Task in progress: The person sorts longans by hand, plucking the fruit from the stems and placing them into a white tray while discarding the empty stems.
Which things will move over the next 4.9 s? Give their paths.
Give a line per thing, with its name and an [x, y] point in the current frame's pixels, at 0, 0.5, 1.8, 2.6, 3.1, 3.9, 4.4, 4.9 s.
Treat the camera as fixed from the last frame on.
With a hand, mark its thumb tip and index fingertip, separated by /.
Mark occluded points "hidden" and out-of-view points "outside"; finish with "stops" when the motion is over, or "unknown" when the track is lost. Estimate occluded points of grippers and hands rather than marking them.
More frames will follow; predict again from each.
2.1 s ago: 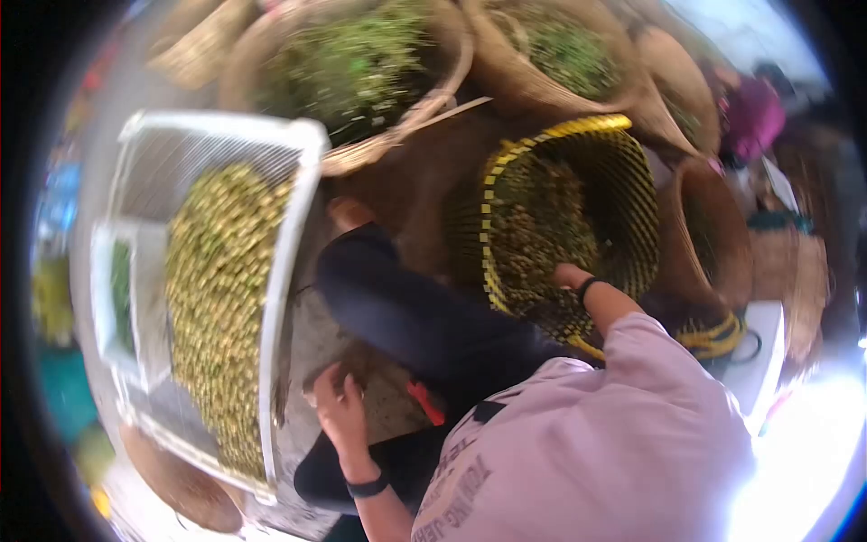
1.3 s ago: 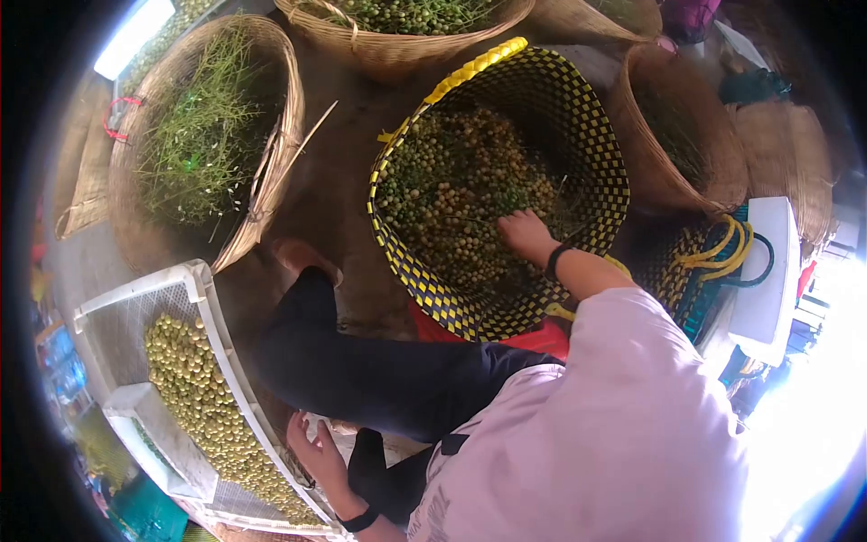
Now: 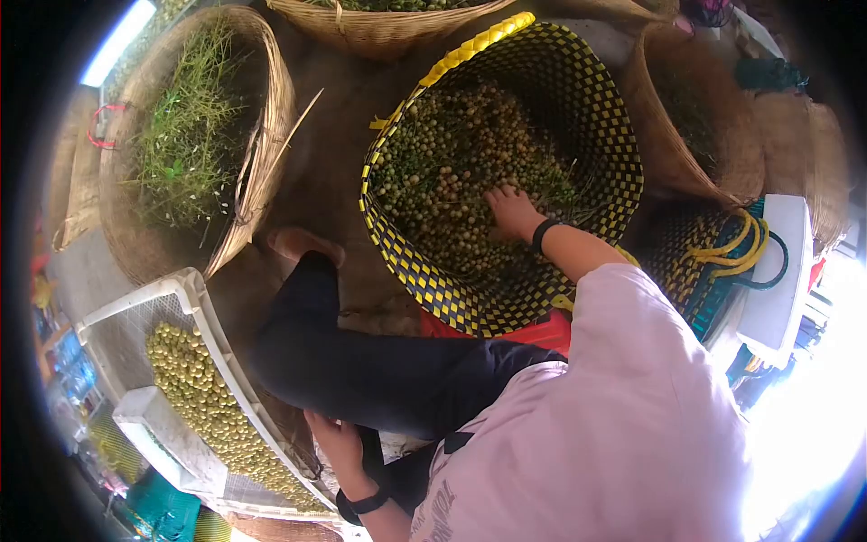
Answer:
bunch of longan branches: hidden hidden hidden hidden hidden [498, 234] [512, 257] [518, 265]
left hand: [341, 405]/[319, 390] [337, 407]/[316, 392] [346, 398]/[333, 382] [346, 397]/[332, 382] [346, 398]/[332, 384] [351, 398]/[338, 383] [351, 397]/[339, 383] [346, 400]/[330, 383]
right hand: [497, 233]/[487, 190] [499, 214]/[482, 192] [504, 209]/[490, 181] [505, 219]/[492, 182] [504, 220]/[491, 190] [510, 225]/[500, 202] [544, 269]/[539, 250] [557, 290]/[554, 249]

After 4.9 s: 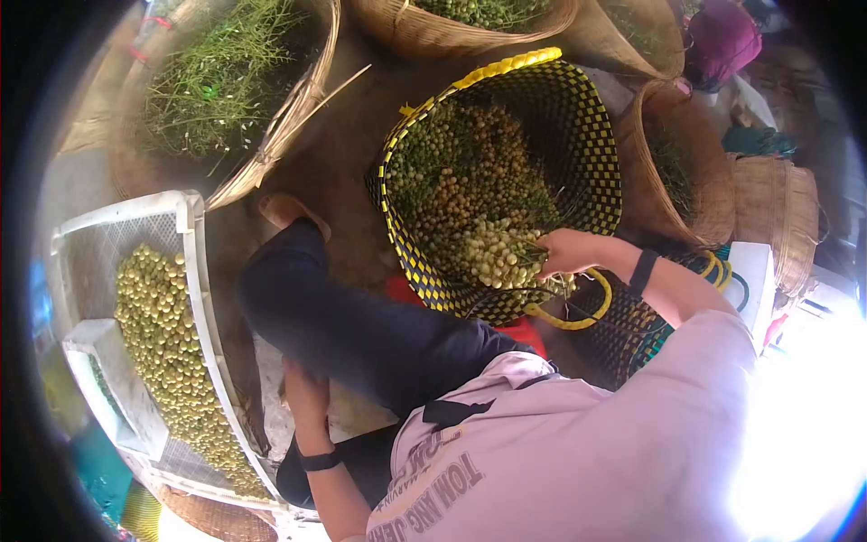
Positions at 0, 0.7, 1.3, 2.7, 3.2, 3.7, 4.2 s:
bunch of longan branches: [508, 256] [560, 202] hidden [208, 491] [193, 486] stops
thin longan sprig: hidden hidden hidden hidden [192, 496] [179, 504] [173, 478]
left hand: [317, 366]/[304, 345] [283, 417]/[268, 404] [273, 467]/[258, 458] [220, 505]/[216, 516] [190, 496]/[191, 496] [176, 513]/[168, 503] [168, 482]/[163, 469]
right hand: [541, 282]/[540, 249] [613, 215]/[615, 209] unknown

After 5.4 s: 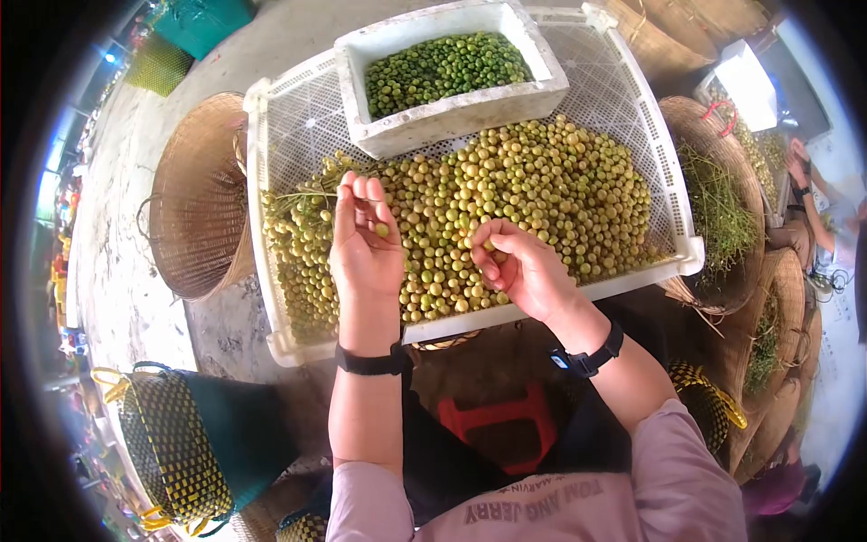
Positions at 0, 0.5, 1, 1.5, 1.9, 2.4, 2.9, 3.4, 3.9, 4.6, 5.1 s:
thin longan sprig: [360, 201] [391, 198] [404, 194] [391, 198] [325, 202] hidden hidden hidden hidden hidden hidden
forked longan branch: hidden hidden hidden hidden hidden [316, 206] [321, 215] [441, 206] [457, 219] [454, 206] [489, 230]
left hand: [336, 193]/[347, 177] [375, 188]/[386, 173] [391, 185]/[405, 169] [395, 188]/[412, 173] [320, 211]/[307, 207] [285, 182]/[283, 187] [236, 197]/[260, 182] [407, 172]/[418, 162] [431, 172]/[440, 166] [405, 161]/[420, 154] [500, 195]/[502, 195]
right hand: [497, 235]/[482, 240] [496, 227]/[470, 233] [500, 225]/[486, 230] [482, 241]/[480, 243] [514, 211]/[507, 209] [513, 213]/[510, 209] [482, 226]/[469, 208] [513, 190]/[475, 203] [511, 198]/[478, 221] [533, 194]/[511, 204] [540, 195]/[526, 185]

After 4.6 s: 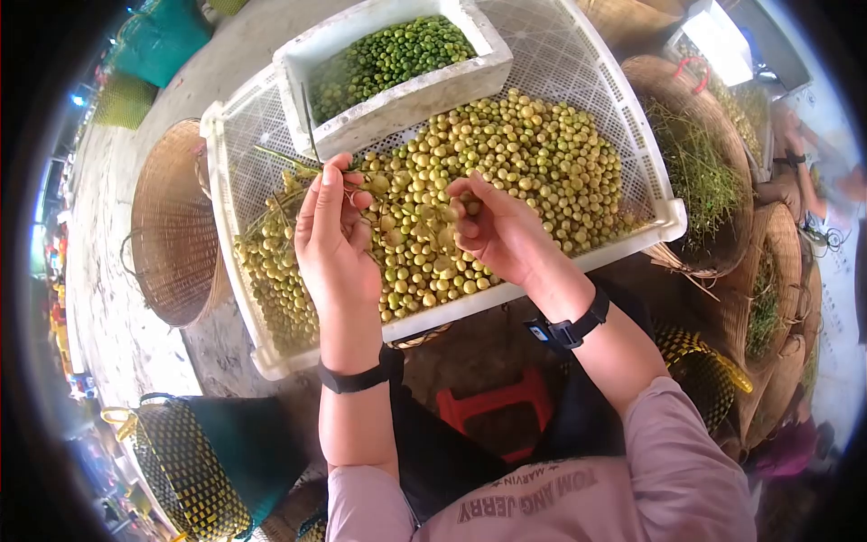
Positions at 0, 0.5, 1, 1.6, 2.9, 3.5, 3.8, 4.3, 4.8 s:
forked longan branch: [382, 206] [429, 224] [426, 220] [383, 231] [377, 231] [380, 236] [375, 234] [383, 246] [384, 247]
left hand: [324, 171]/[341, 159] [432, 186]/[438, 184] [439, 181]/[434, 188] [331, 174]/[347, 183] [297, 185]/[307, 188] [308, 187]/[322, 188] [304, 188]/[316, 192] [337, 178]/[344, 184] [348, 172]/[354, 183]
right hand: [477, 177]/[455, 191] [480, 179]/[466, 170] [481, 180]/[486, 175] [448, 209]/[421, 242] [463, 208]/[439, 220] [445, 212]/[424, 230] [446, 222]/[426, 230] [458, 195]/[441, 230] [447, 219]/[435, 229]

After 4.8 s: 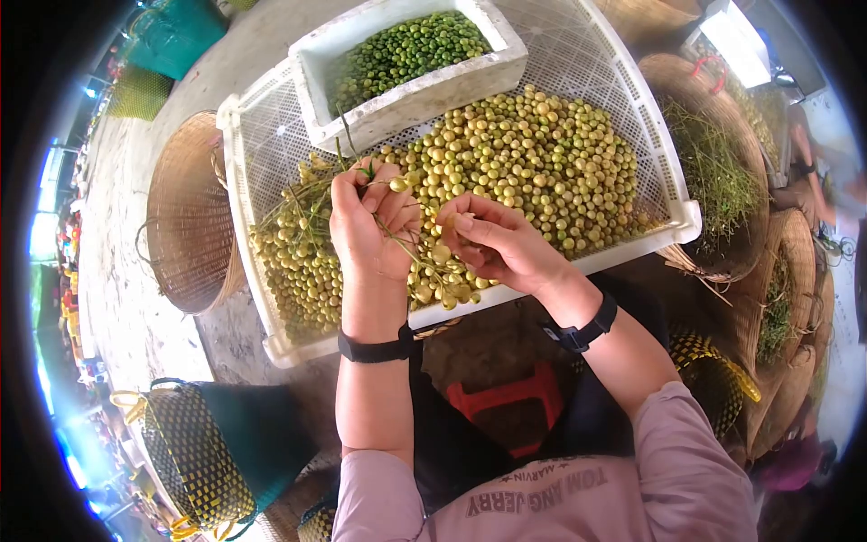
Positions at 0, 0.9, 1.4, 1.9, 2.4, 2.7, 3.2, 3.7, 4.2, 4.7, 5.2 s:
forked longan branch: [396, 240] [438, 221] [425, 223] [399, 237] [372, 232] [365, 226] [362, 226] [352, 220] [358, 223] [338, 236] [329, 238]
left hand: [361, 166]/[366, 176] [402, 164]/[416, 184] [398, 164]/[405, 180] [370, 164]/[373, 181] [317, 180]/[323, 186] [303, 187]/[309, 191] [292, 194]/[295, 202] [284, 201]/[287, 210] [291, 197]/[293, 209] [271, 212]/[275, 221] [269, 215]/[275, 226]
right hand: [458, 214]/[446, 223] [450, 212]/[451, 196] [477, 190]/[464, 191] [500, 165]/[496, 164] [441, 256]/[440, 259] [440, 250]/[429, 260] [436, 257]/[426, 255] [459, 218]/[435, 226] [476, 190]/[458, 198] [544, 84]/[526, 86] [380, 188]/[383, 199]

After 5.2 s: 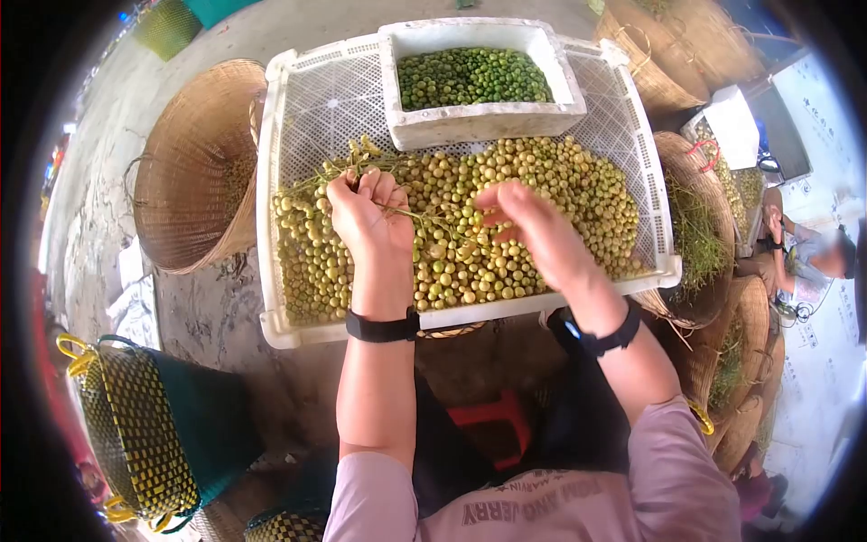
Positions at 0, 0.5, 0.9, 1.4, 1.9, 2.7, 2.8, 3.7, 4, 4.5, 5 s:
forked longan branch: [410, 214] [453, 216] [440, 208] [458, 213] [435, 209] [569, 240] [599, 256] [743, 259] hidden hidden hidden
fruit-laden longan sprig: hidden hidden hidden hidden hidden hidden hidden hidden [343, 212] [364, 194] [351, 198]
left hand: [351, 172]/[356, 185] [396, 165]/[402, 179] [390, 162]/[395, 174] [406, 166]/[412, 174] [373, 169]/[375, 175] [567, 219]/[577, 229] [603, 237]/[613, 243] [644, 362]/[636, 339] [363, 225]/[342, 208] [339, 166]/[343, 171] [296, 144]/[317, 146]
right hand: [516, 182]/[483, 193] [513, 251]/[499, 250] [513, 268]/[496, 268] [487, 257]/[485, 244] [509, 251]/[491, 243] [576, 262]/[583, 204] [603, 271]/[612, 220] [750, 256]/[763, 248] [770, 242]/[772, 222] [570, 310]/[574, 287] [522, 296]/[521, 285]

